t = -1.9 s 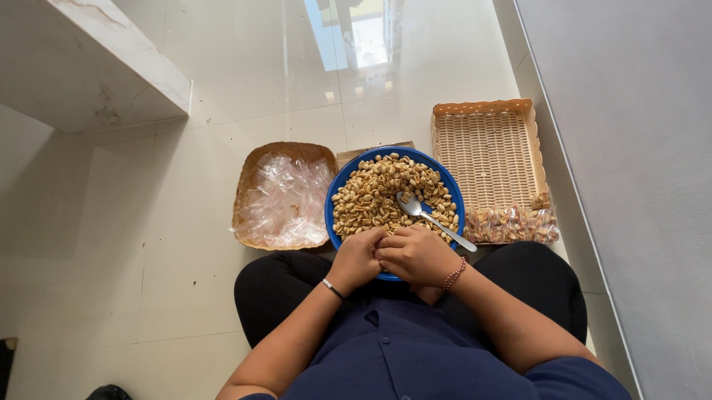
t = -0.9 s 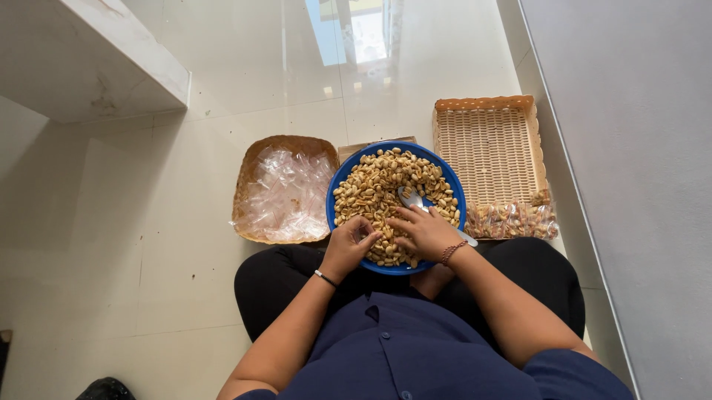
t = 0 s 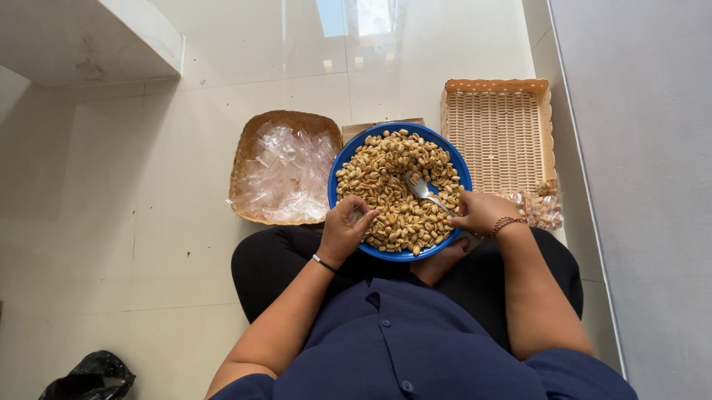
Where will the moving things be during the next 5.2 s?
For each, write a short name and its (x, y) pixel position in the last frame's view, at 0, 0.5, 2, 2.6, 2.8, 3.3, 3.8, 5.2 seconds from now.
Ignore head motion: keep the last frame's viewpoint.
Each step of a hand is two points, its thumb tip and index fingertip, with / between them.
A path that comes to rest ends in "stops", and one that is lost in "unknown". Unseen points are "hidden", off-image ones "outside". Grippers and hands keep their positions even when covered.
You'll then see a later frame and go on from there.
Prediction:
metal spoon: (435, 200) (437, 205) (451, 187) (423, 209) (417, 213) (458, 189) (439, 182) (420, 209)
small clear plastic peanut packet: (357, 216) (356, 216) (378, 199) (391, 212) (395, 215) (377, 207) (373, 204) (388, 209)
left hand: (378, 212)/(369, 214) (378, 213)/(368, 215) (387, 201)/(378, 201) (394, 217)/(389, 207) (401, 220)/(396, 207) (395, 205)/(385, 203) (392, 205)/(382, 203) (389, 219)/(390, 207)
right hand: (452, 223)/(467, 216) (450, 229)/(463, 223) (526, 157)/(488, 176) (431, 209)/(432, 208) (424, 210)/(428, 209) (481, 176)/(476, 186) (454, 168)/(446, 175) (430, 197)/(428, 203)

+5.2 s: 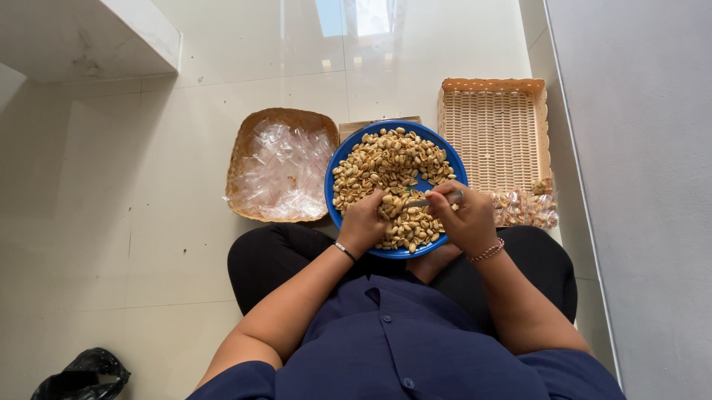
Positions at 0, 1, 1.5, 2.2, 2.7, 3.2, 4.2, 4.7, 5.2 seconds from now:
metal spoon: (418, 203) (434, 179) (437, 177) (428, 178) (446, 175) (436, 178) (447, 174) (447, 189) (432, 185)
small clear plastic peanut packet: (386, 207) (388, 175) (388, 177) (379, 181) (376, 188) (372, 186) (379, 182) (366, 190) (365, 196)
left hand: (386, 216)/(388, 204) (394, 188)/(394, 171) (398, 182)/(394, 168) (392, 186)/(386, 162) (395, 189)/(381, 187) (391, 186)/(378, 184) (391, 187)/(385, 175) (387, 197)/(378, 194) (383, 211)/(382, 202)
right hand: (428, 194)/(426, 200) (449, 171)/(450, 177) (454, 176)/(454, 179) (444, 176)/(445, 179) (460, 161)/(462, 168) (457, 157)/(452, 168) (484, 158)/(475, 168) (472, 192)/(475, 194) (441, 184)/(449, 164)

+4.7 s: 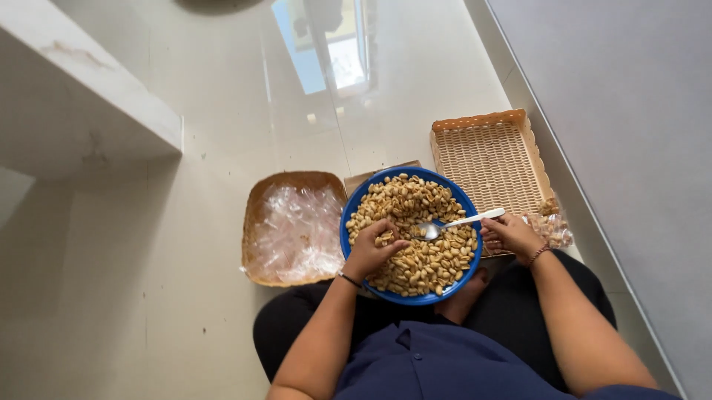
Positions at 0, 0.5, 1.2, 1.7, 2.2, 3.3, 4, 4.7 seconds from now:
small clear plastic peanut packet: (385, 239) (386, 246) (397, 243) (405, 238) (407, 240) (408, 242) (409, 242) (417, 231)
left hand: (406, 242)/(397, 241) (408, 258)/(403, 248) (411, 260)/(413, 235) (415, 246)/(414, 229) (415, 249)/(416, 234) (417, 246)/(419, 225) (425, 253)/(421, 227) (408, 237)/(412, 237)
right hand: (482, 221)/(484, 221) (454, 221)/(457, 202) (397, 253)/(399, 249) (411, 241)/(408, 228) (411, 240)/(413, 236) (408, 248)/(415, 245) (415, 244)/(422, 244) (442, 232)/(432, 229)

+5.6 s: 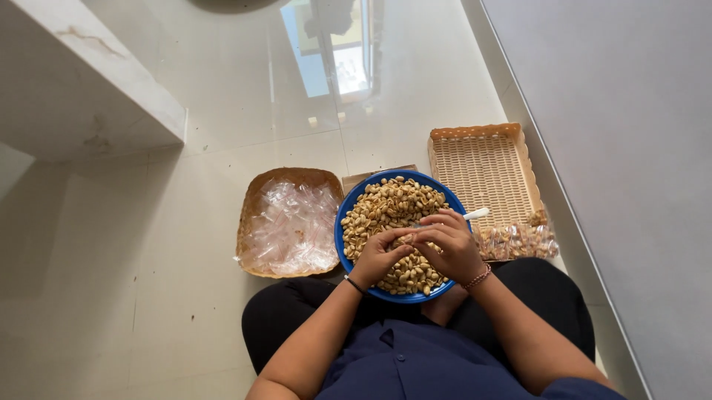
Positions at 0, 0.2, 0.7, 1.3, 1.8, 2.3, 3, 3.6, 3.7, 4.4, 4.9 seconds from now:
left hand: (411, 248)/(412, 229) (411, 246)/(414, 231) (413, 245)/(414, 233) (412, 247)/(413, 238) (414, 251)/(414, 234) (418, 261)/(413, 229) (421, 264)/(418, 246) (418, 252)/(419, 247) (409, 246)/(415, 247) (422, 256)/(421, 239) (423, 256)/(420, 239)
right hand: (412, 241)/(416, 239) (413, 242)/(416, 239) (418, 247)/(423, 241) (416, 254)/(416, 252) (424, 249)/(425, 249) (426, 245)/(424, 244) (424, 245)/(422, 242) (426, 246)/(420, 245) (435, 243)/(421, 244) (423, 246)/(418, 239) (422, 248)/(422, 235)

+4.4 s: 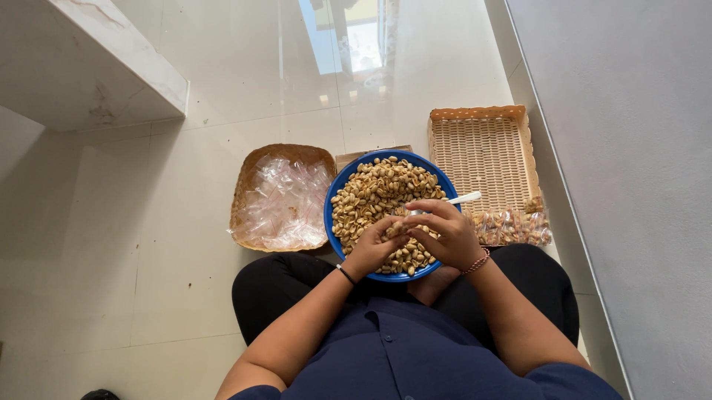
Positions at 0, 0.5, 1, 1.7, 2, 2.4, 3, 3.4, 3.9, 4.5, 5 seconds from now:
left hand: (410, 239)/(409, 222) (410, 239)/(409, 222) (409, 240)/(407, 224) (398, 230)/(405, 220) (396, 233)/(404, 219) (416, 254)/(414, 228) (410, 245)/(408, 227) (406, 239)/(409, 230) (403, 235)/(409, 230) (401, 235)/(408, 241) (411, 252)/(407, 236)
right hand: (409, 229)/(404, 222) (408, 231)/(408, 217) (409, 228)/(407, 216) (425, 236)/(409, 231) (416, 232)/(412, 229) (411, 230)/(412, 229) (409, 231)/(410, 230) (408, 234)/(412, 234) (410, 230)/(412, 232) (406, 233)/(406, 233) (406, 233)/(406, 234)

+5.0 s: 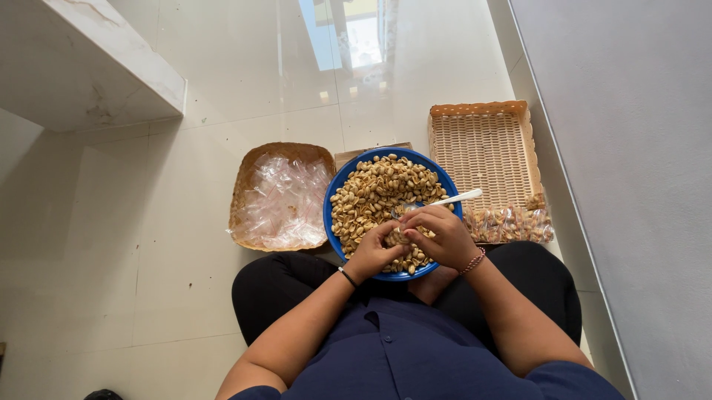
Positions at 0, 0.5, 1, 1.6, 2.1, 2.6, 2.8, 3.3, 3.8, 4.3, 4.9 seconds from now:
small clear plastic peanut packet: (398, 234) (399, 234) (400, 233) (400, 234) (401, 225) (400, 230) (406, 228) (529, 171) (532, 207) (526, 204) (528, 199)
left hand: (411, 250)/(407, 234) (407, 245)/(407, 239) (401, 235)/(408, 235) (391, 228)/(402, 232) (415, 250)/(397, 213) (408, 241)/(405, 227) (404, 237)/(407, 231) (380, 224)/(380, 213) (394, 233)/(392, 220) (316, 186)/(316, 178) (307, 210)/(306, 212)
right hand: (405, 232)/(406, 233) (404, 232)/(405, 232) (403, 233)/(403, 231) (405, 242)/(401, 226) (409, 227)/(414, 227) (405, 232)/(410, 228) (403, 235)/(406, 216) (537, 166)/(549, 153) (538, 198)/(542, 200) (538, 193)/(544, 181) (542, 190)/(543, 190)

